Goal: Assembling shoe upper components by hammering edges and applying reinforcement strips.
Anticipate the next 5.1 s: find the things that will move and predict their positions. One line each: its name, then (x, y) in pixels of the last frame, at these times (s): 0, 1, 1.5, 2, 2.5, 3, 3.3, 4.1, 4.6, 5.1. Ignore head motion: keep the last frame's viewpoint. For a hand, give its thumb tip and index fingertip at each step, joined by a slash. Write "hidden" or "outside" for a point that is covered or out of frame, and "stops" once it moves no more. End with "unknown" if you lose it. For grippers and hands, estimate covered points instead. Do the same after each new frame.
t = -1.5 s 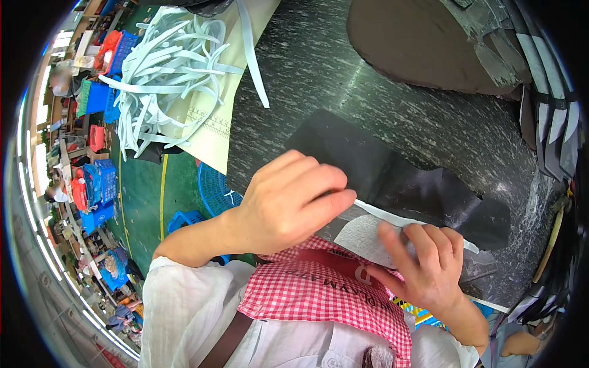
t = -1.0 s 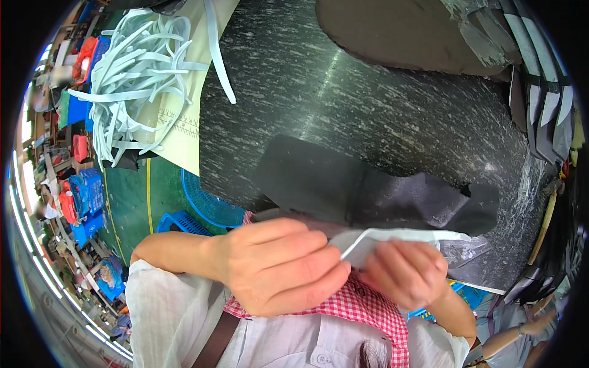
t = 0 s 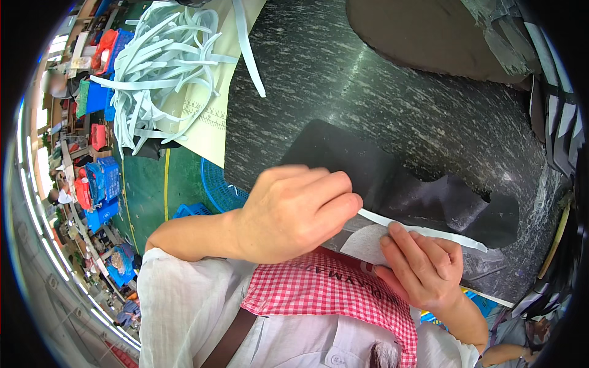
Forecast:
black and grey shoe upper: (396, 202) (397, 154) (375, 186) (370, 213) (340, 151) (392, 233) (408, 247) (381, 240) (389, 239) (422, 244)
pale blue reinforcement strip: (419, 230) (383, 162) (368, 192) (355, 211) (377, 202) hidden hidden hidden hidden hidden
left hand: (335, 206)/(346, 199) (446, 248)/(448, 235) (427, 259)/(473, 237) (414, 271)/(440, 258) (415, 242)/(434, 228) (382, 231)/(399, 211) (371, 252)/(402, 230) (338, 225)/(365, 216) (321, 184)/(360, 178) (350, 253)/(413, 243)
right hand: (383, 263)/(386, 241) (408, 279)/(410, 255) (437, 273)/(449, 261) (476, 285)/(486, 277) (415, 290)/(440, 252) (437, 277)/(433, 256) (426, 281)/(435, 255) (400, 268)/(401, 258) (394, 267)/(382, 242) (429, 286)/(436, 270)

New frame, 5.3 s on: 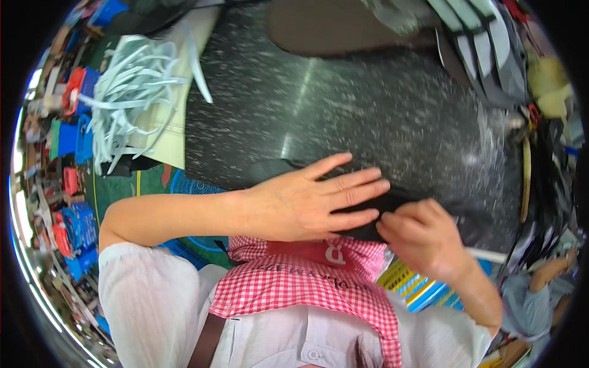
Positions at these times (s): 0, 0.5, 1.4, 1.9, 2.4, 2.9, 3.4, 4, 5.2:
black and grey shoe upper: (382, 204) (324, 27) (140, 13) stops
black and grey shoe upper: hidden hidden (511, 165) (372, 157) (372, 157) (372, 157) (372, 157) (372, 157) (363, 155)
pale blue reinforcement strip: (196, 64) (196, 64) (196, 64) (200, 68) (309, 148) (338, 191) (387, 185) (388, 182) (354, 160)
left hand: (325, 229)/(373, 211) (229, 51)/(255, 30) (424, 34)/(436, 13) (181, 80)/(186, 45) (321, 173)/(351, 152) (337, 216)/(381, 193) (368, 198)/(379, 186) (370, 195)/(379, 181) (301, 164)/(305, 151)
right hand: (393, 248)/(385, 229) (482, 147)/(488, 134) (469, 192)/(503, 152) (225, 103)/(201, 100) (395, 215)/(392, 187) (400, 244)/(407, 221) (439, 186)/(449, 182) (435, 183)/(444, 180) (364, 206)/(355, 166)

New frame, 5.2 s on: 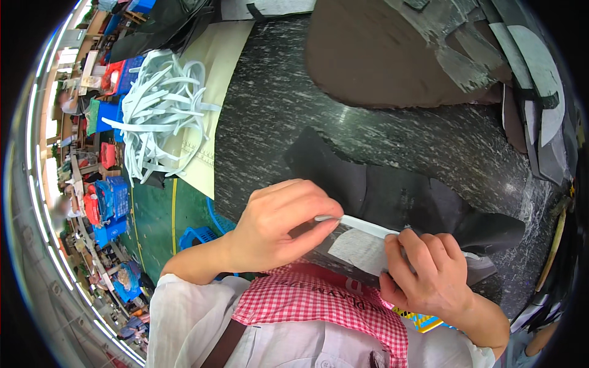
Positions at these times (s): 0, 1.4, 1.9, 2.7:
black and grey shoe upper: (396, 216) (361, 214) (358, 234) (336, 197)
pale blue reinforcement strip: (382, 232) (360, 218) (322, 235) (346, 221)
left hand: (329, 222)/(335, 214) (405, 287)/(425, 277) (405, 290)/(437, 276) (380, 263)/(397, 248)
right hand: (383, 268)/(383, 233) (382, 289)/(382, 271) (416, 293)/(431, 281) (395, 305)/(420, 268)

